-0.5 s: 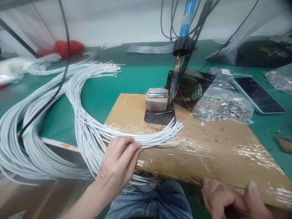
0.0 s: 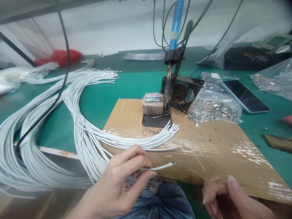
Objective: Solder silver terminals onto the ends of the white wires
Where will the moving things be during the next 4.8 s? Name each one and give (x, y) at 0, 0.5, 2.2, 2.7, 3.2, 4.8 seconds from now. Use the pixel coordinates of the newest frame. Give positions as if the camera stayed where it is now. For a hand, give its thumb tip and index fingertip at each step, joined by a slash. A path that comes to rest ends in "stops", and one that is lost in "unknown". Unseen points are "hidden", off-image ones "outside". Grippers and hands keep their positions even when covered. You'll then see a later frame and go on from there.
orange-handled scissors: hidden hidden hidden hidden (182, 192) (268, 158)
thin solder wire: hidden (205, 194) hidden hidden (206, 206) (201, 196)
left hand: (146, 169)/(153, 173) (161, 171)/(161, 180) unknown

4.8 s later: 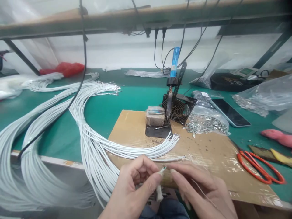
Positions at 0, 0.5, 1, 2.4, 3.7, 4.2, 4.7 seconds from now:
white wire: (161, 172) (162, 175) (156, 185) (154, 163) (154, 176) (155, 177) (161, 163)
thin solder wire: (204, 195) (201, 188) (197, 183) hidden (200, 188) (201, 186) (195, 180)
left hand: (169, 168)/(156, 180) (170, 171)/(157, 185) (178, 178)/(158, 189) (165, 155)/(156, 168) (170, 165)/(160, 177) (169, 166)/(162, 176) (172, 157)/(160, 171)

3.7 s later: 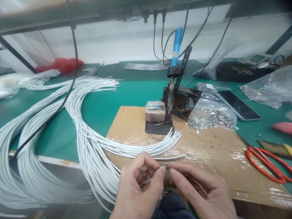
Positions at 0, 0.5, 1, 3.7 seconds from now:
white wire: (153, 178) (154, 179) (161, 163) (179, 191)
thin solder wire: (206, 193) (207, 191) (199, 184) (222, 193)
left hand: (171, 166)/(160, 179) (170, 167)/(163, 177) (173, 158)/(160, 172) (194, 193)/(181, 198)
right hand: (167, 170)/(166, 170) (169, 166)/(170, 180) (169, 163)/(165, 164) (177, 187)/(181, 192)

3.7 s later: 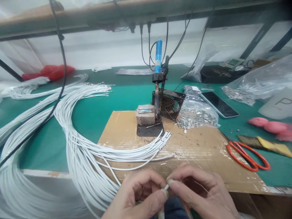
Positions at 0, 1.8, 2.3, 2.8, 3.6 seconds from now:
white wire: (165, 189) (157, 184) (158, 183) (155, 181) (160, 184)
thin solder wire: (202, 186) (216, 197) (217, 196) hidden hidden
left hand: (174, 188)/(167, 196) (179, 179)/(163, 191) (181, 175)/(165, 190) (182, 171)/(164, 182) (185, 177)/(170, 183)
right hand: (164, 185)/(168, 190) (172, 180)/(170, 194) (170, 184)/(171, 173) unknown

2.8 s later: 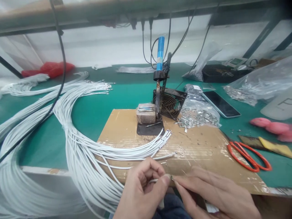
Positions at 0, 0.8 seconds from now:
left hand: (183, 171)/(164, 182) (186, 176)/(170, 182)

